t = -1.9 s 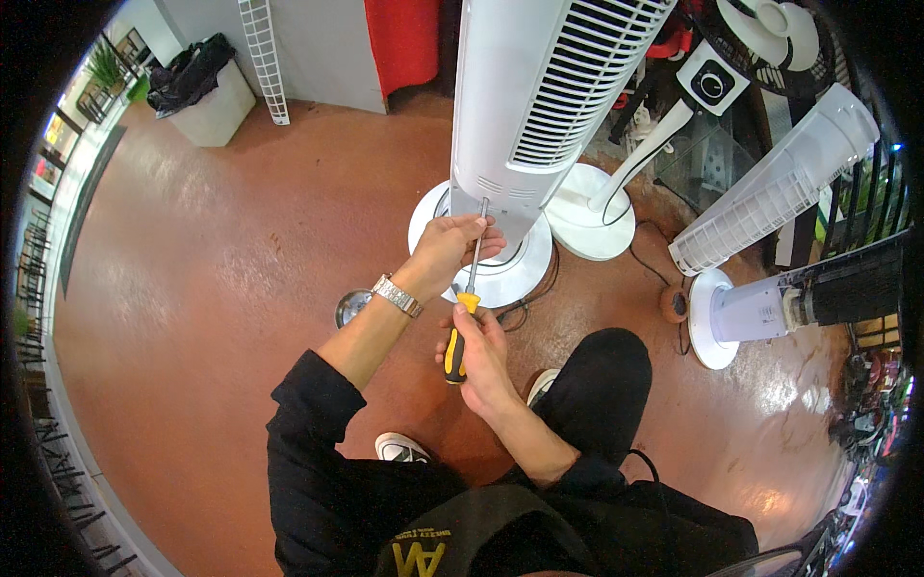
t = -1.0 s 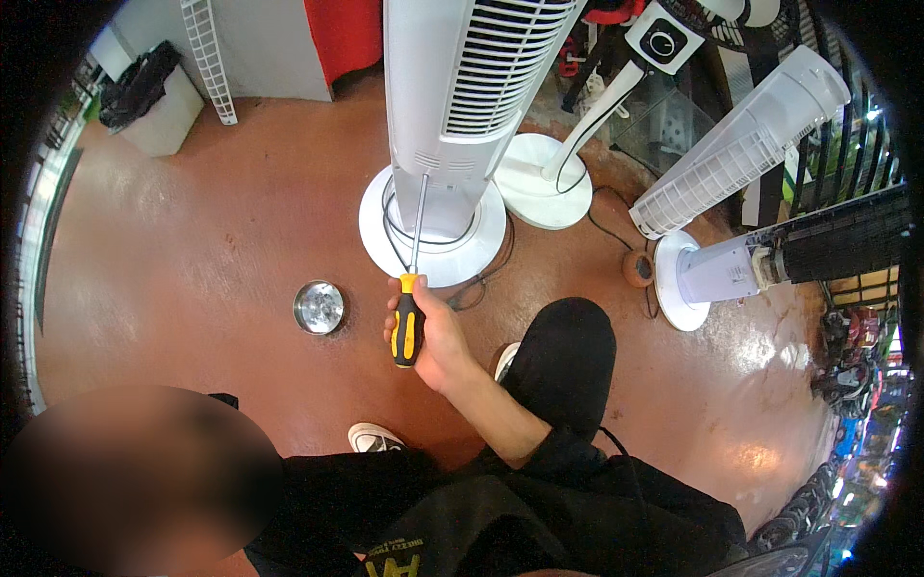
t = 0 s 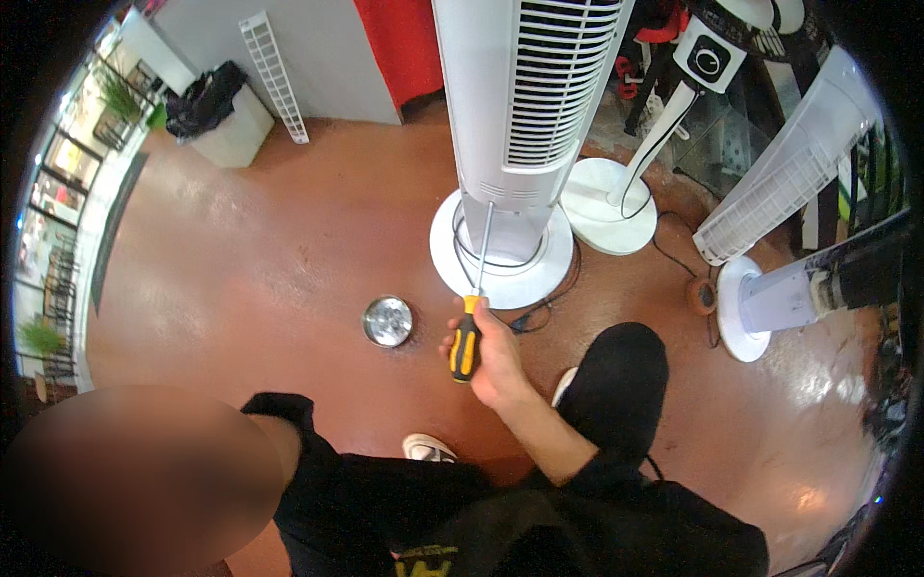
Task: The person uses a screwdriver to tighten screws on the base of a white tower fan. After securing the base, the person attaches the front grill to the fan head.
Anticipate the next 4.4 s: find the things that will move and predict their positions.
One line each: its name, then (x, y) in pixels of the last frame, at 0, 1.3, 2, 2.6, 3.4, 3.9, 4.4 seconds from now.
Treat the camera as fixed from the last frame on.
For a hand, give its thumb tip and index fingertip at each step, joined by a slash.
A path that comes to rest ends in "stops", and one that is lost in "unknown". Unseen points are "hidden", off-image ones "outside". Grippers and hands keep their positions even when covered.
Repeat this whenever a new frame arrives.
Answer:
yellow and black screwdriver: (474, 306) (481, 301) (482, 298) (481, 299) (482, 294) (480, 298) (473, 237)
left hand: (89, 375)/(84, 352) (496, 233)/(501, 241) (496, 228)/(496, 237) (489, 228)/(495, 236) (487, 243)/(496, 257) (489, 245)/(496, 260) (474, 250)/(473, 257)
right hand: (489, 294)/(459, 298) (493, 295)/(468, 306) (493, 297)/(473, 304) (482, 292)/(471, 302) (488, 296)/(467, 296) (714, 61)/(679, 50) (586, 39)/(558, 41)

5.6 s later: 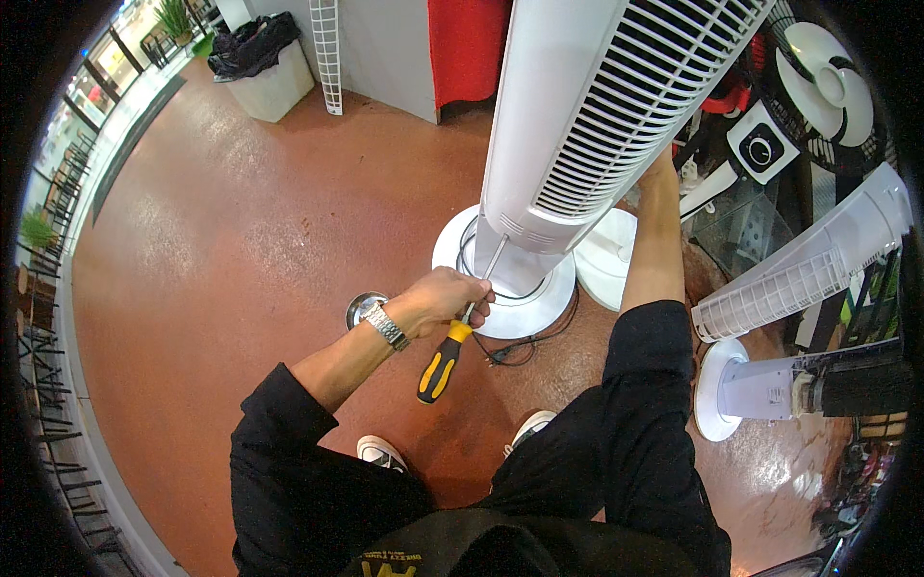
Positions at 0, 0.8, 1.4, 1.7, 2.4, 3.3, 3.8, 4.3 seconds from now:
yellow and black screwdriver: (459, 332) (459, 331) (462, 332) (465, 327) (475, 326) stops
left hand: (488, 286)/(490, 302) (494, 283)/(480, 289) (454, 365)/(459, 368) (474, 367)/(467, 352) (478, 360)/(464, 352) (483, 352)/(473, 342) (491, 362)/(467, 340) (493, 363)/(464, 352)
right hand: (649, 97)/(620, 90) (520, 267)/(511, 277) (494, 250)/(485, 253) (490, 256)/(485, 260) (498, 254)/(493, 254) (497, 256)/(494, 257) (504, 254)/(500, 248) (505, 248)/(495, 246)

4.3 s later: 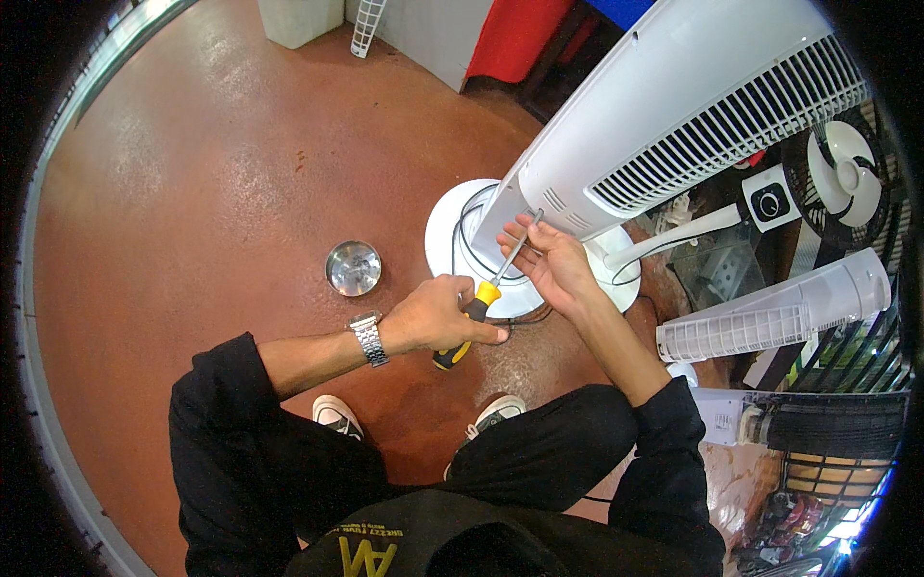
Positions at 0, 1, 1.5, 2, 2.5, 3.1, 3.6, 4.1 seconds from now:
yellow and black screwdriver: (487, 294) (442, 334) (479, 316) (480, 323) (493, 250) (542, 333) (512, 395) (526, 349)
small screw: hidden hidden hidden hidden (419, 146) (491, 183) (575, 284) (563, 241)
left hand: (500, 334)/(465, 319) (438, 365)/(442, 360) (348, 271)/(352, 268) (363, 267)/(363, 265) (404, 142)/(423, 149) (474, 168)/(494, 176) (573, 269)/(574, 281) (562, 238)/(562, 247)
right hand: (528, 223)/(515, 219) (466, 282)/(453, 285) (460, 301)/(454, 298) (465, 311)/(456, 308) (497, 280)/(481, 226) (542, 347)/(526, 288) (529, 365)/(524, 342) (538, 316)/(524, 301)

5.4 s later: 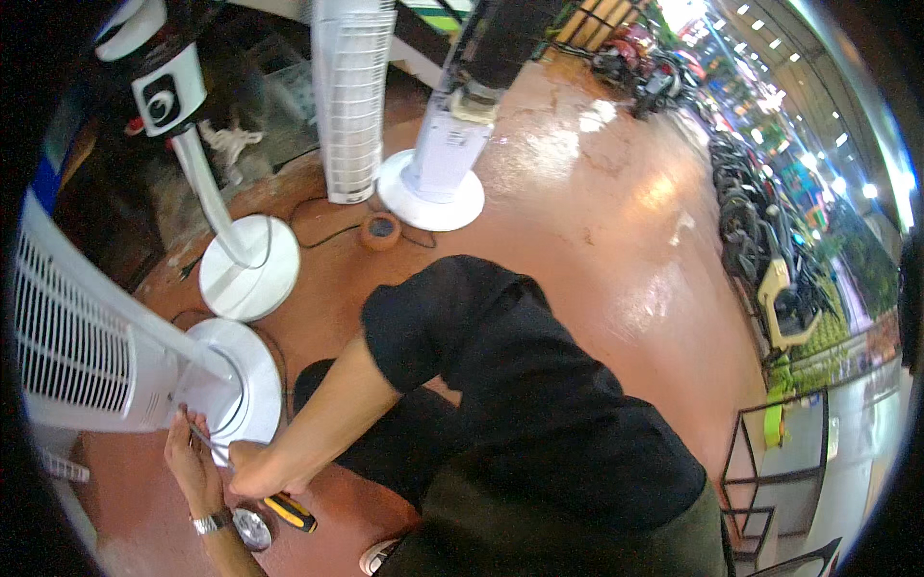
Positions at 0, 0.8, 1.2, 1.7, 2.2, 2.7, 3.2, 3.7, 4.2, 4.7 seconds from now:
yellow and black screwdriver: (257, 488) (259, 452) (258, 452) (257, 450) (253, 451) (256, 443) (265, 444) (263, 450) (280, 454) (281, 449)
small screw: hidden (171, 395) (171, 395) (171, 395) (171, 395) (171, 395) (176, 393) (188, 381) stops
left hand: (176, 413)/(183, 404) (191, 401)/(204, 394) (191, 398)/(204, 397) (189, 396)/(202, 396) (187, 395)/(200, 397) (191, 393)/(205, 393) (198, 394)/(209, 394) (186, 393)/(197, 381) (181, 381)/(191, 367) (174, 395)/(189, 385)
right hand: (244, 482)/(240, 472) (251, 469)/(245, 453) (247, 468)/(248, 451) (245, 465)/(236, 434) (242, 467)/(225, 434) (249, 463)/(230, 425) (255, 462)/(236, 421) (256, 461)/(238, 425) (276, 468)/(255, 429) (282, 467)/(260, 428)

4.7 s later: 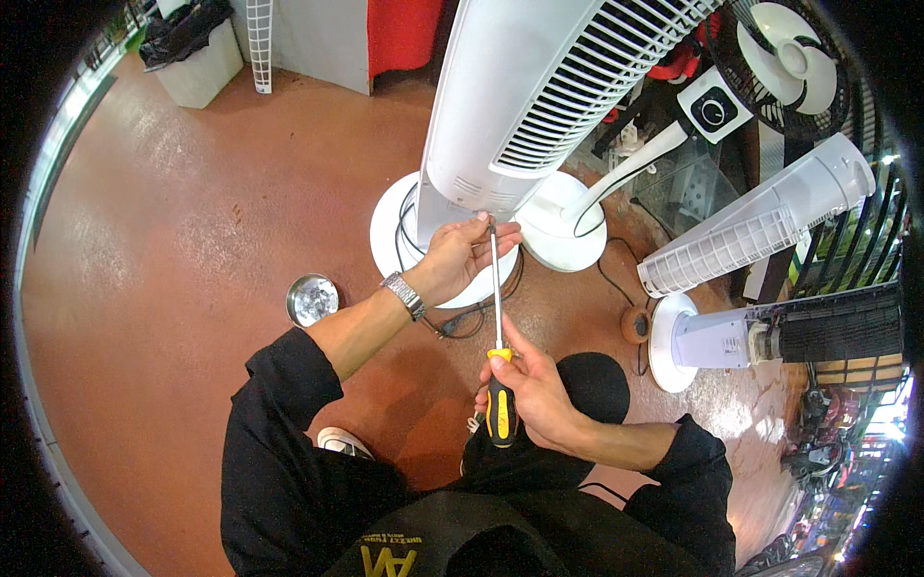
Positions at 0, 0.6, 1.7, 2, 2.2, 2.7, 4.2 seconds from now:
yellow and black screwdriver: (500, 351) (499, 350) (498, 333) (499, 332) (499, 331) (500, 325) (482, 330)
left hand: (484, 210)/(499, 224) (497, 212)/(514, 225) (497, 211)/(513, 215) (497, 213)/(513, 215) (497, 212)/(512, 216) (499, 215)/(512, 217) (504, 216)/(510, 227)
right hand: (491, 361)/(500, 318) (494, 355)/(501, 317) (495, 332)/(496, 305) (497, 332)/(497, 304) (497, 331)/(497, 302) (498, 324)/(498, 295) (470, 351)/(484, 333)

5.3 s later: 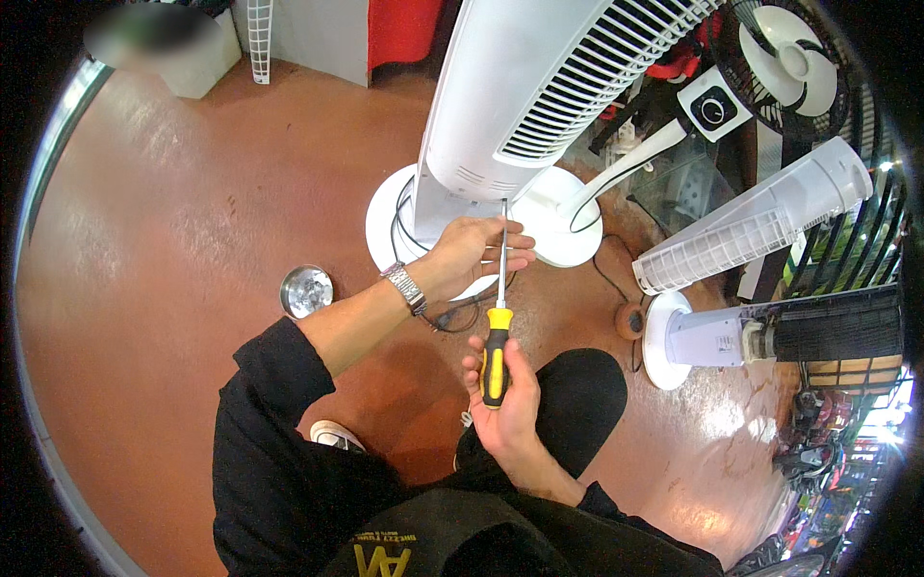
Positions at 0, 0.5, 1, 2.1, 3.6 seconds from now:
left hand: (514, 219)/(520, 233) (514, 223)/(519, 240) (516, 232)/(517, 245) (482, 201)/(476, 209) (442, 79)/(455, 82)
right hand: (507, 340)/(491, 330) (512, 339)/(481, 339) (504, 346)/(494, 339) (513, 331)/(489, 327) (513, 349)/(528, 333)

